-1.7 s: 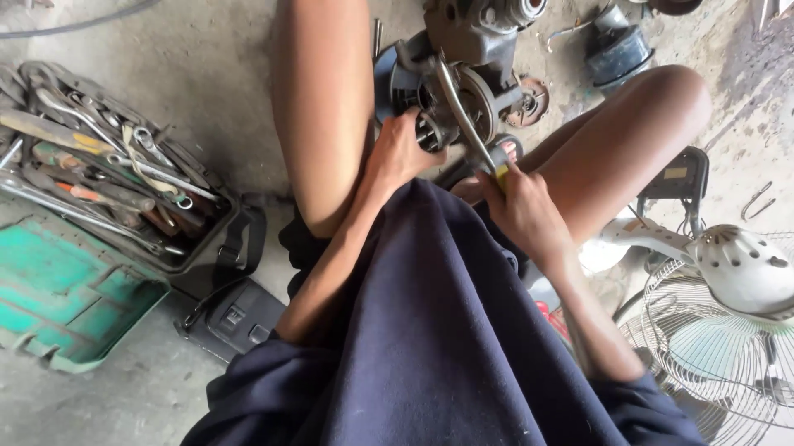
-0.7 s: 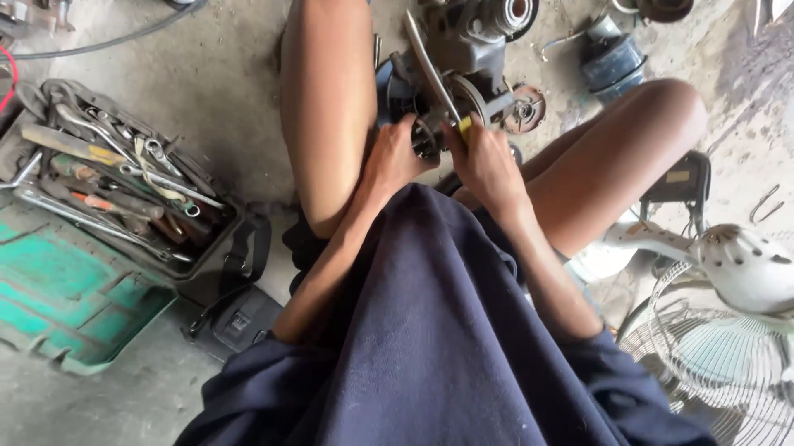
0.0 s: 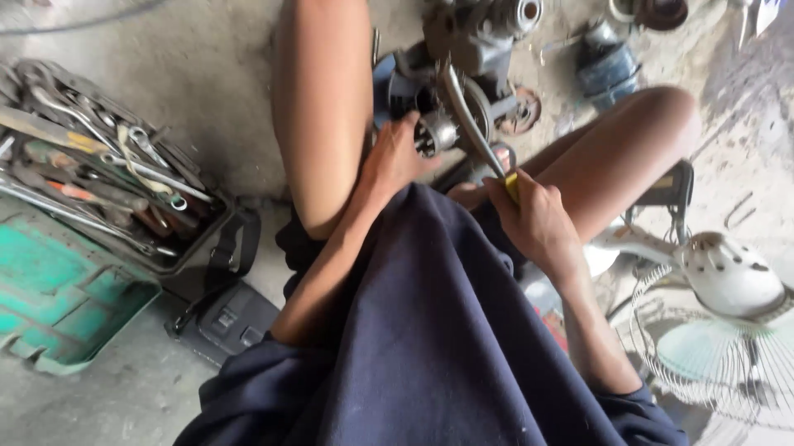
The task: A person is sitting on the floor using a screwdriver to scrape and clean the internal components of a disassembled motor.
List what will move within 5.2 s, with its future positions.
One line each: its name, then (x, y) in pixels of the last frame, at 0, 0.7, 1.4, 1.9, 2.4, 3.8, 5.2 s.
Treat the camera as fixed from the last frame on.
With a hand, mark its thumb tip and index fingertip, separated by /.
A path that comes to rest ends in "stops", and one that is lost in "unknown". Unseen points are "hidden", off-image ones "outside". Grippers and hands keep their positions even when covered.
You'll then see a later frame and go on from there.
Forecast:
wire brush with yellow handle: (484, 146) (472, 126) (487, 155) (478, 150) (493, 125) (479, 172) (465, 168)
left hand: (440, 156)/(420, 127) (441, 150)/(419, 121) (431, 151)/(415, 126) (428, 148)/(415, 121) (437, 142)/(415, 118) (431, 147)/(416, 123) (435, 153)/(417, 109)
right hand: (483, 186)/(503, 192) (463, 159)/(484, 165) (487, 191)/(511, 204) (483, 191)/(506, 196) (497, 155)/(505, 182) (472, 213)/(491, 219) (458, 203)/(474, 201)

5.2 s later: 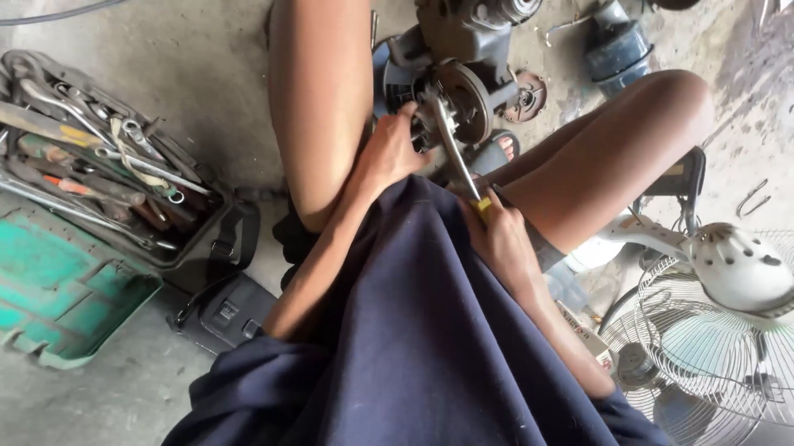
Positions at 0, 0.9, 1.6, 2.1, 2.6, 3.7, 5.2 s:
wire brush with yellow handle: (463, 171) (447, 113) (478, 108) (495, 128) (496, 140) stops
left hand: (433, 154)/(414, 110) (427, 148)/(410, 110) (444, 153)/(421, 132) (459, 146)/(416, 89) (459, 148)/(413, 96) (457, 146)/(410, 95) (448, 126)/(423, 114)
right hand: (456, 207)/(473, 204) (445, 151)/(459, 151) (475, 145)/(503, 165) (496, 162)/(511, 185) (495, 177)/(506, 183) (498, 186)/(506, 191) (500, 177)/(495, 193)

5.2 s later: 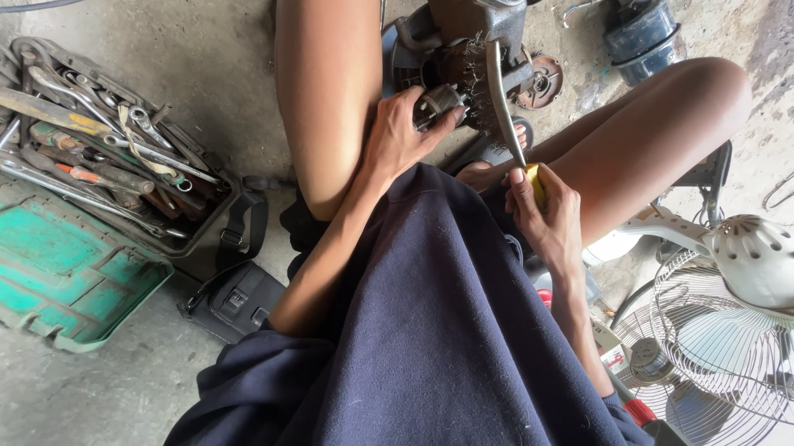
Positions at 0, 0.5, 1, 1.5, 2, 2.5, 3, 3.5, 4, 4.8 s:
wire brush with yellow handle: (510, 135) (500, 162) (492, 145) (479, 130) (477, 114) (482, 96) (452, 78) (478, 85) (464, 79) (488, 126)
left hand: (461, 115)/(435, 101) (452, 133)/(430, 114) (449, 135)/(433, 116) (451, 127)/(432, 106) (446, 137)/(430, 113) (451, 134)/(431, 111) (445, 135)/(427, 101) (446, 137)/(431, 107) (447, 136)/(432, 112) (445, 130)/(430, 99)
right hand: (513, 171)/(507, 188) (504, 205)/(519, 207) (491, 190)/(518, 204) (479, 178)/(504, 170) (472, 159)/(494, 161) (474, 132)/(498, 149) (453, 121)/(476, 116) (474, 126)/(499, 135) (465, 119)/(491, 127) (483, 168)/(511, 179)

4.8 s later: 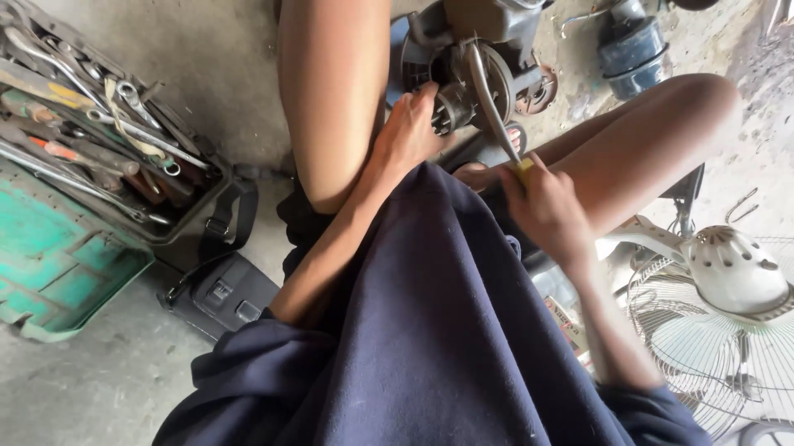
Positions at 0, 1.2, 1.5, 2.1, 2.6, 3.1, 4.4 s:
wire brush with yellow handle: (499, 130) (473, 86) (488, 139) (506, 134) (494, 171) (491, 172) (491, 163)
right hand: (492, 172)/(517, 184) (470, 124)/(489, 122) (478, 181)/(500, 180) (508, 175)/(520, 181) (503, 212)/(519, 224) (491, 207)/(499, 219) (492, 199)/(502, 201)

